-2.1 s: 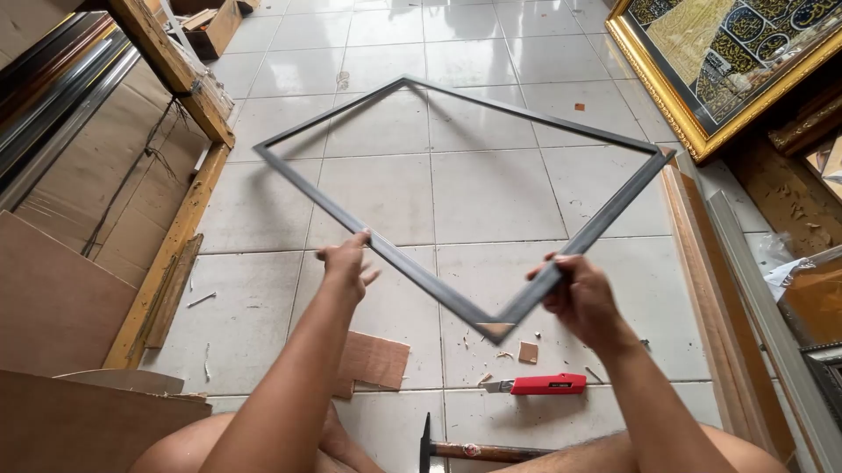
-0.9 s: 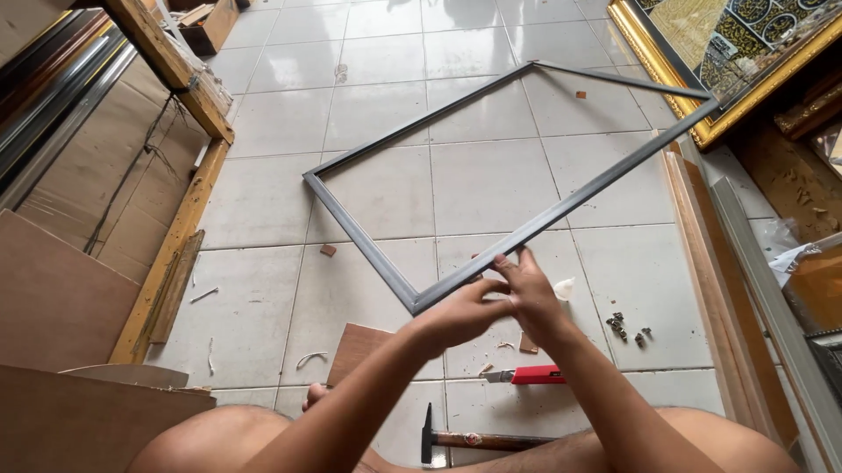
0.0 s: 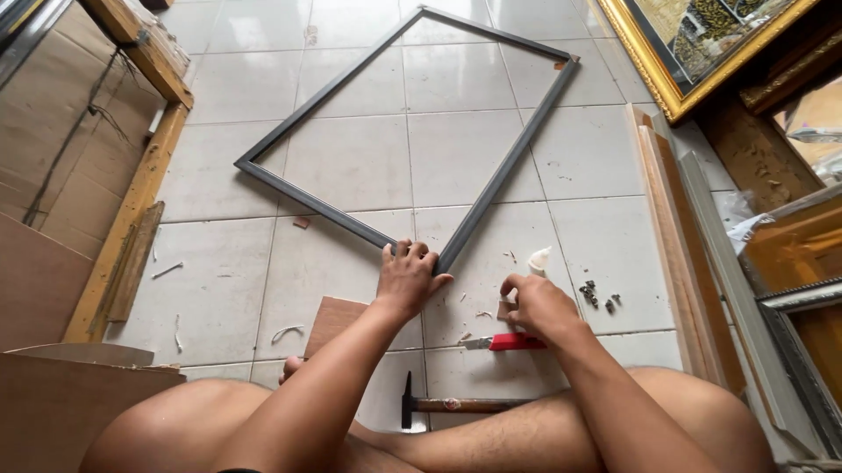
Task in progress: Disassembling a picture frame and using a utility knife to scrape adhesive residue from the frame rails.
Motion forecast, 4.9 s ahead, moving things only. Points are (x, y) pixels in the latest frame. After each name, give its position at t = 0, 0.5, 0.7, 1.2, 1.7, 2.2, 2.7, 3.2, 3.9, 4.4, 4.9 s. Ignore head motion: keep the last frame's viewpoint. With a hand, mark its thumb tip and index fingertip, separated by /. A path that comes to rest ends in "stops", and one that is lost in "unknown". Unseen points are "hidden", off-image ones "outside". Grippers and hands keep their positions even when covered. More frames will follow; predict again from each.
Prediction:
red utility knife: (509, 342) (509, 342) (509, 342) (509, 340) (497, 289) (480, 295) (478, 297) (507, 318) (502, 286) (488, 285) (489, 284)
small plywood piece: (507, 310) (492, 303) (497, 304) (474, 299) (472, 292) (467, 287) (473, 288) (473, 293) (484, 285) hidden hidden
left hand: (448, 277)/(435, 263) (476, 322)/(451, 282) (473, 330)/(463, 299) (457, 305)/(461, 299) (464, 296)/(461, 299) (466, 294)/(460, 297) (467, 294)/(463, 295) (466, 294)/(461, 294) (471, 297)/(474, 296) (476, 289)/(471, 291) (479, 288)/(475, 289)
right hand: (510, 319)/(505, 296) (503, 297)/(502, 291) (508, 298)/(507, 285) (519, 352)/(511, 338) (487, 292)/(491, 306) (477, 299)/(490, 308) (477, 302)/(490, 308) (502, 323)/(513, 334) (498, 292)/(508, 299) (486, 293)/(498, 299) (487, 293)/(499, 298)

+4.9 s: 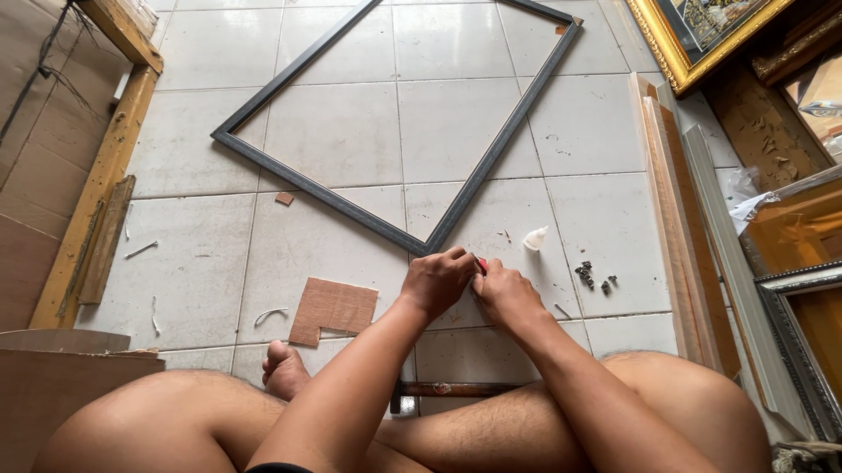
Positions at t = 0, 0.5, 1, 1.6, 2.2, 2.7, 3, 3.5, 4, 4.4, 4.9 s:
red utility knife: (482, 265) (482, 266) (491, 281) (504, 269) (481, 257) (503, 262) (505, 267) (513, 268) (502, 265) (490, 275) (469, 293)
small plywood piece: hidden hidden (479, 265) (468, 271) (462, 277) (472, 271) (471, 270) (466, 270) (462, 271) (460, 277) (449, 279)
left hand: (471, 269)/(467, 271) (471, 270)/(467, 270) (470, 269)/(466, 269) (459, 261)/(463, 260) (459, 282)/(458, 276) (469, 262)/(469, 264) (472, 260)/(469, 260) (456, 264)/(451, 262) (469, 285)/(460, 267) (459, 266)/(454, 268) (430, 276)/(442, 288)
right hand: (479, 275)/(492, 280) (480, 275)/(493, 281) (491, 294)/(501, 299) (483, 287)/(490, 271) (469, 274)/(471, 265) (470, 271)/(476, 257) (475, 267)/(479, 259) (477, 283)/(494, 275) (471, 268)/(476, 268) (463, 279)/(465, 282) (456, 298)/(461, 299)

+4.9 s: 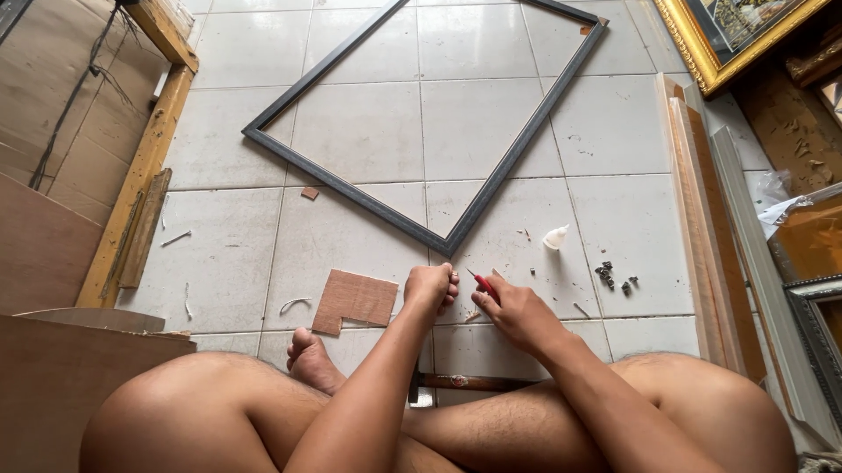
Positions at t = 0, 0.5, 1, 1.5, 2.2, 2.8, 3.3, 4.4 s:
red utility knife: (487, 286) (483, 291) (482, 291) (475, 291) (471, 283) (513, 306) (502, 282) (486, 299)
left hand: (448, 270)/(459, 282) (450, 274)/(458, 283) (448, 274)/(457, 280) (450, 273)/(459, 280) (450, 272)/(460, 276) (451, 269)/(462, 278) (471, 282)/(478, 295) (454, 278)/(460, 288)
right hand: (473, 290)/(478, 293) (476, 294)/(490, 308) (477, 294)/(488, 308) (472, 294)/(486, 309) (466, 288)/(484, 299) (507, 316)/(520, 339) (475, 294)/(479, 305) (480, 297)/(499, 320)

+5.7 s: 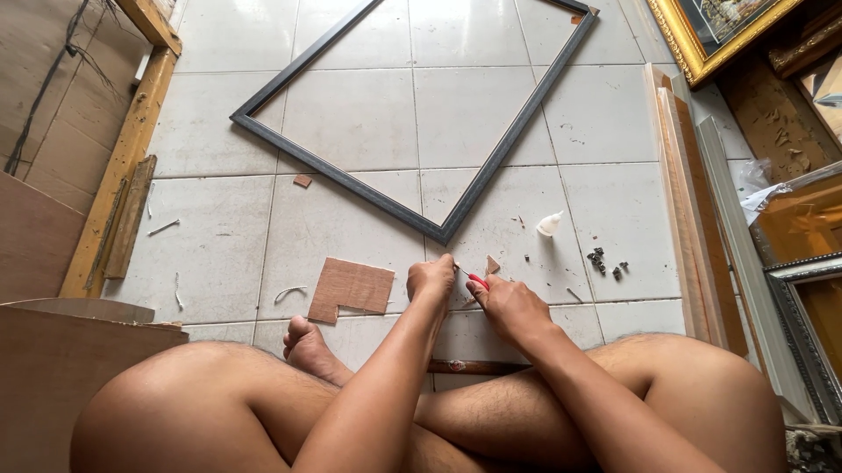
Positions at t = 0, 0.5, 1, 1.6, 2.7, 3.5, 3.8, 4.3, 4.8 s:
dark gray picture frame: (421, 92) (421, 92) (428, 90) (436, 103) stops
red utility knife: (479, 281) (505, 284) (510, 270) (516, 307) stops
small white glue bottle: (549, 225) (549, 225) (549, 225) (549, 225) (549, 225) (540, 221) (501, 257) stops
small plywood piece: (455, 264) (457, 265) hidden hidden (474, 241) hidden hidden hidden hidden
left hand: (452, 268)/(454, 274) (452, 265)/(459, 271) (452, 233)/(449, 242) (461, 277)/(468, 242) (465, 280)/(471, 243) (463, 280)/(467, 237) stops
right hand: (476, 278)/(489, 300) (499, 293)/(518, 296) (489, 246)/(486, 243) (493, 249)/(487, 245) (480, 241)/(481, 233) (536, 224)/(543, 224) (494, 267)/(500, 263) (486, 262)/(496, 261) (486, 260)/(494, 261)

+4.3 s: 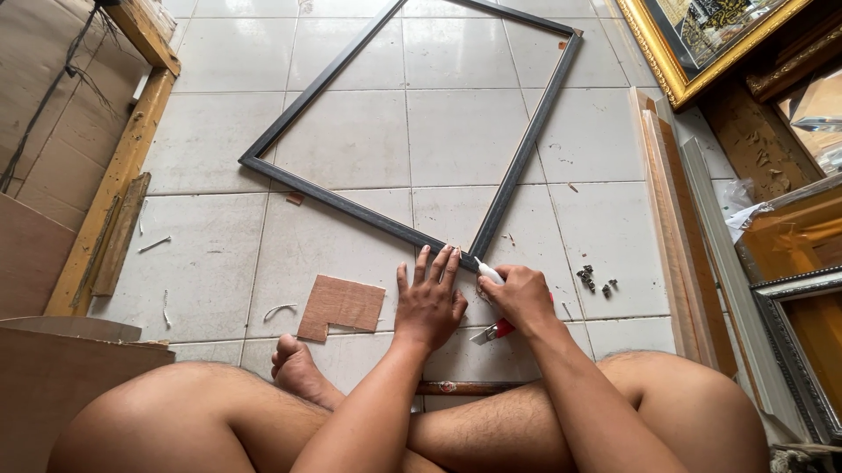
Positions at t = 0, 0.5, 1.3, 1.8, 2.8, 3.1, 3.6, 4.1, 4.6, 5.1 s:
small white glue bottle: (489, 273) (489, 273) (490, 270) (491, 270) (481, 271) (494, 263) (535, 247) stops
small plywood piece: hidden hidden hidden hidden hidden hidden (453, 251) (472, 253) (477, 256) (474, 261)
left hand: (456, 295)/(458, 253) (456, 295)/(459, 253) (457, 296)/(459, 253) (456, 296)/(457, 252) (456, 293)/(450, 249) (451, 276)/(453, 249) (444, 259)/(451, 245) (465, 256)/(466, 236) (467, 260)/(472, 240) (458, 261)/(464, 256)
right hand: (478, 278)/(489, 278) (478, 277)/(486, 278) (484, 273)/(488, 279) (482, 278)/(487, 281) (474, 276)/(481, 278) (485, 265)/(491, 268) (529, 255)/(537, 244) (480, 267)/(482, 253) stops

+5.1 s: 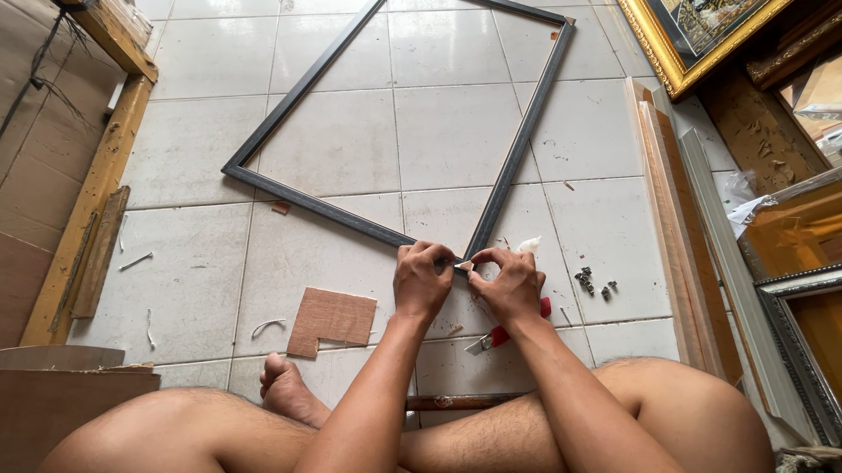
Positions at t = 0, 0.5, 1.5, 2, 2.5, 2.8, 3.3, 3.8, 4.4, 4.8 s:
left hand: (448, 267)/(454, 261) (451, 270)/(455, 265) (451, 300)/(458, 254) (226, 346)/(227, 273) (259, 363)/(259, 295) (252, 357)/(254, 309) (256, 357)/(260, 315) (251, 362)/(258, 319) (427, 297)/(423, 277) (440, 270)/(421, 262)
right hand: (471, 272)/(474, 261) (470, 274)/(472, 261) (498, 279)/(488, 250) (646, 305)/(647, 307) (675, 316)/(668, 326) (646, 322)/(640, 324) (643, 316)/(642, 320) (643, 314)/(642, 318) (521, 277)/(512, 282) (459, 273)/(444, 238)

